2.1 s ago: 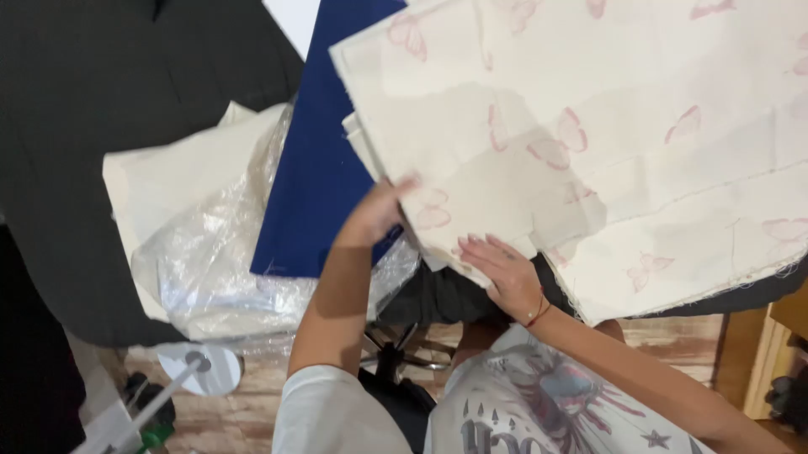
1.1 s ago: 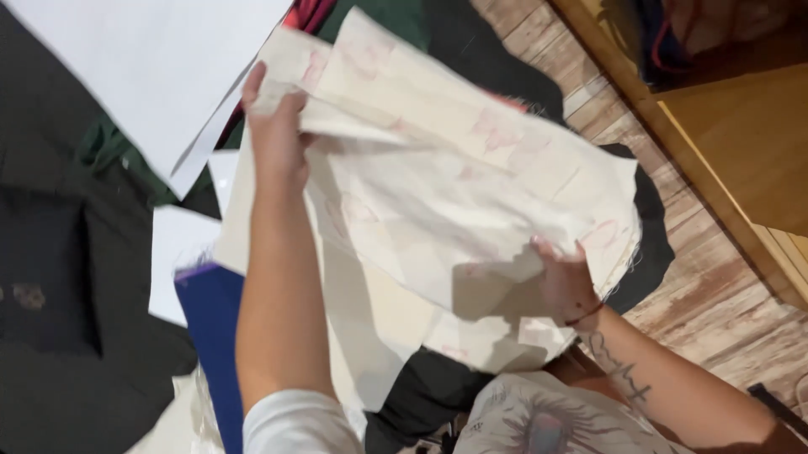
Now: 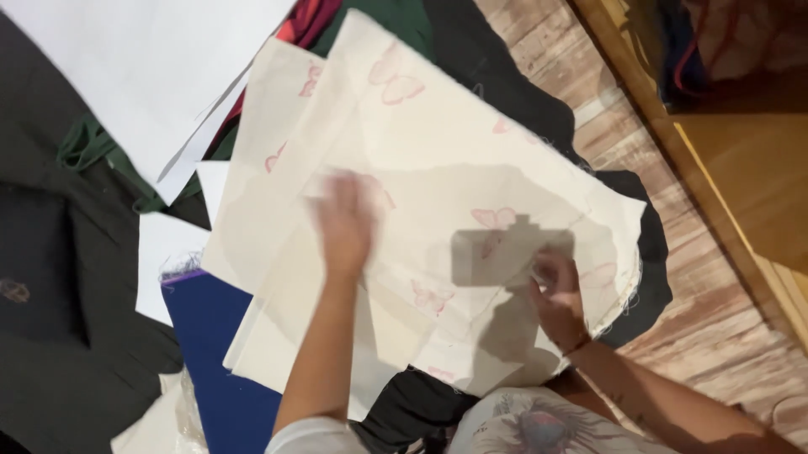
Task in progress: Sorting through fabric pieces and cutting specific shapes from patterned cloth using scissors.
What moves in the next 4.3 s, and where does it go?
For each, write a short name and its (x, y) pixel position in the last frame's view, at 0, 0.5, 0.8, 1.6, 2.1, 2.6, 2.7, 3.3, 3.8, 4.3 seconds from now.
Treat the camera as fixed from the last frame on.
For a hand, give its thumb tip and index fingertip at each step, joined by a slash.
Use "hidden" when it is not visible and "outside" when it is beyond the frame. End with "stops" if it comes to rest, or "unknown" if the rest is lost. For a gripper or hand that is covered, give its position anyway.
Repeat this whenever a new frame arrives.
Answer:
large butterfly-print cream fabric: (448, 195) (439, 185) (452, 238) (434, 279) (401, 433) (391, 446) (394, 449) (119, 354) (98, 356) (98, 356)
plain cream fabric rectangle: (284, 334) (284, 334) (284, 334) (284, 334) (284, 334) (284, 334) (284, 334) (284, 334) (284, 334) (319, 328)
left hand: (365, 209)/(356, 179) (389, 251)/(342, 251) (382, 293)/(369, 276) (374, 341)/(372, 314) outside outside outside (139, 453)/(125, 447) (289, 380)/(275, 375) (310, 387)/(296, 382)
right hand: (527, 278)/(538, 255) (519, 226)/(532, 229) (536, 294)/(544, 286) (478, 302)/(497, 285) outside/(531, 450) (403, 434)/(424, 380) outside/(391, 398) (216, 421)/(203, 378) (471, 338)/(473, 317) (455, 279)/(476, 264)

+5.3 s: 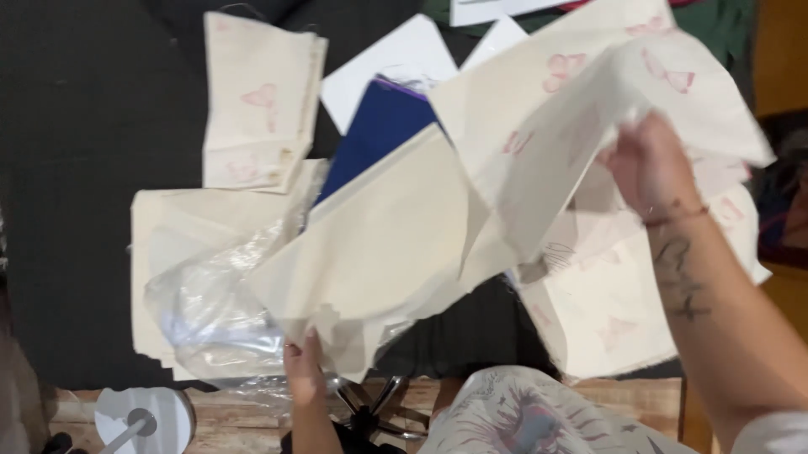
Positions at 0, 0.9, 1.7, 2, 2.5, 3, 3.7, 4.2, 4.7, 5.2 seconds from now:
butterfly-print cream rectangle: (587, 107) (205, 79) (225, 139) stops
plain cream fabric rectangle: (372, 252) (363, 256) (291, 273) (269, 278) stops
gray and leaf-print folded fabric stack: (619, 277) (619, 277) (619, 277) (566, 236) (580, 224) (580, 189) (594, 184) (627, 281) (701, 254) (630, 276)
left hand: (312, 329)/(307, 324) (322, 344)/(319, 326) unknown
right hand: (621, 125)/(608, 106) (297, 59)/(288, 49) (625, 323)/(627, 313) (645, 346)/(668, 358) (673, 325)/(685, 321) (560, 171)/(580, 152) (659, 176)/(654, 186) (735, 316)/(720, 297) outside (739, 330)/(787, 348)

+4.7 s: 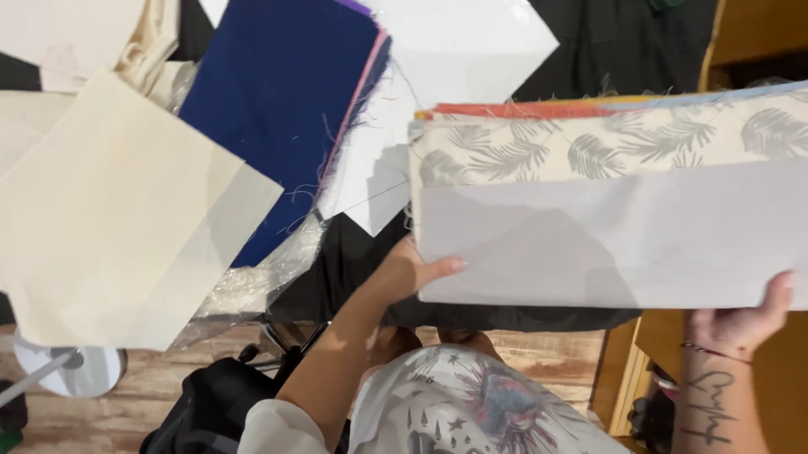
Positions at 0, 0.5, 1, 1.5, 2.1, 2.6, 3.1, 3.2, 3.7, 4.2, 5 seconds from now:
plain cream fabric rectangle: (126, 214) (126, 214) (126, 214) (126, 214) (48, 181) (312, 45) outside stops
navy-topped folded fabric stack: (288, 101) (288, 101) (288, 101) (288, 101) (288, 101) (288, 101) (274, 117) (266, 120) (285, 161) (554, 157) (540, 246)
gray and leaf-print folded fabric stack: (612, 208) (546, 230) (534, 256) stops
left hand: (462, 266)/(451, 242) (408, 243)/(400, 233) (227, 241)/(202, 212) (212, 280)/(188, 240) (151, 273)/(109, 241) (205, 69)/(153, 15) (241, 79)/(216, 65) (242, 85)/(224, 62) (225, 202)/(232, 169) (389, 230)/(430, 213) (398, 244)/(412, 220)
right hand: (779, 275)/(763, 234) (639, 290)/(679, 309) (335, 135)/(335, 110) (221, 107)/(187, 82) outside unknown

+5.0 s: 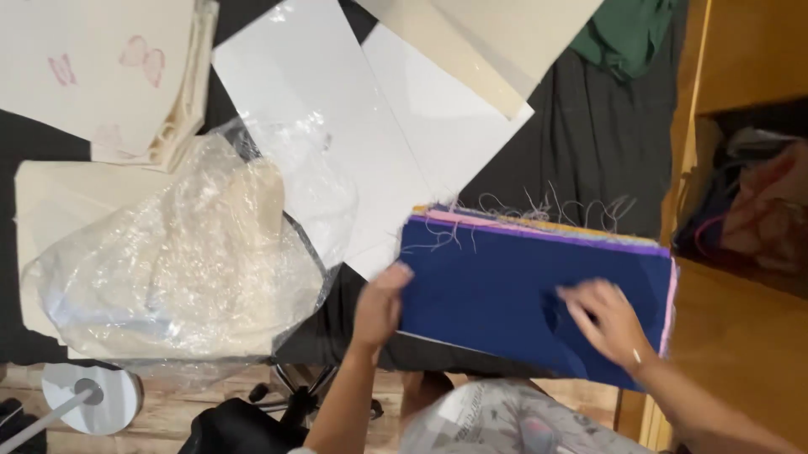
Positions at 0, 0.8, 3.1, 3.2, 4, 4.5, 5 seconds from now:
navy-topped folded fabric stack: (533, 293) (548, 292) (548, 292) (548, 292) (548, 292) (548, 292) (558, 297)
gray and leaf-print folded fabric stack: (530, 223) (530, 223) (530, 223) (530, 223) (530, 223) (530, 223) (527, 363)
white sheets in plastic sleeves: (366, 132) (356, 107) hidden hidden hidden hidden hidden
left hand: (395, 292)/(408, 270) (358, 233)/(371, 211) unknown
right hand: (565, 301)/(555, 289) (430, 179)/(440, 163) unknown

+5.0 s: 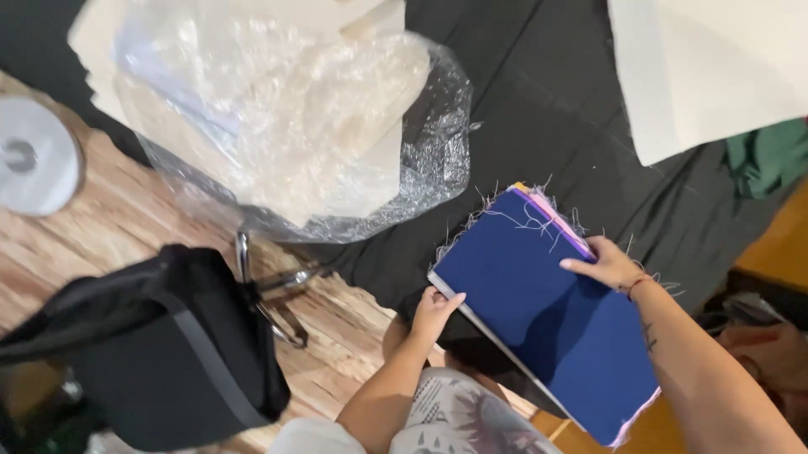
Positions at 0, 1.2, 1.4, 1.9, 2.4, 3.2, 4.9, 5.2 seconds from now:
navy-topped folded fabric stack: (549, 309) (556, 269) (590, 195) (507, 212) (484, 207) (589, 183) (524, 222) (518, 222)
gray and leaf-print folded fabric stack: (499, 343) (504, 190) (527, 99) (474, 105) (461, 98) hidden (452, 214) (443, 217)
clear plastic bag: (297, 120) (297, 120) (297, 120) (308, 106) (432, 138) (636, 105) (515, 230) (510, 224)
left hand: (469, 295)/(449, 288) (452, 252)/(452, 233) (362, 109)/(363, 98) (357, 167)/(368, 100) (579, 314)/(614, 301) (548, 161)/(527, 120) (463, 323)/(444, 295) (444, 315)/(442, 299)
right hand: (558, 266)/(574, 254) (605, 266)/(593, 246) (612, 227)/(605, 183) (532, 235)/(526, 184) (513, 227)/(527, 179) (623, 225)/(630, 175) (631, 334)/(636, 315) (681, 347)/(662, 351)

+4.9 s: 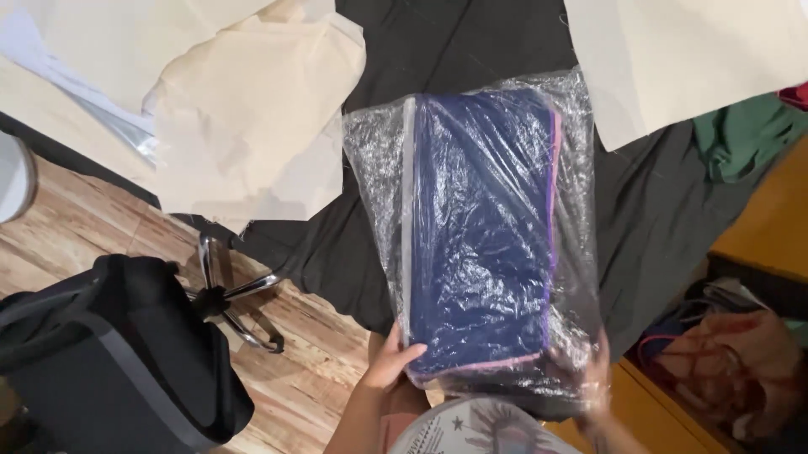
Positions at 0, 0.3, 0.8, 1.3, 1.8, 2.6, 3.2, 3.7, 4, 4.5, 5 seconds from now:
navy-topped folded fabric stack: (482, 233) (474, 235) (478, 239) (447, 353) (548, 271) (540, 260) stops
gray and leaf-print folded fabric stack: (409, 227) (398, 230) (395, 239) (478, 319) (478, 289) (462, 280) stops
clear plastic bag: (477, 240) (472, 233) (476, 229) (488, 276) (585, 249) (561, 247) stops
left hand: (422, 345)/(406, 312) (402, 337)/(402, 318) (389, 285)/(396, 280) (436, 334)/(441, 334) (537, 355)/(525, 336) (323, 221)/(333, 213) (255, 116)/(264, 104) outside outside (298, 180)/(315, 160) outside
right hand: (598, 347)/(604, 325) (651, 357)/(633, 362) (566, 225)/(566, 230) (596, 418)/(579, 404) (684, 215)/(683, 209) (568, 256)/(590, 233) (428, 165)/(452, 128) (422, 193)/(459, 159) (418, 196)/(454, 163) (423, 185)/(455, 155) (435, 320)/(426, 285)

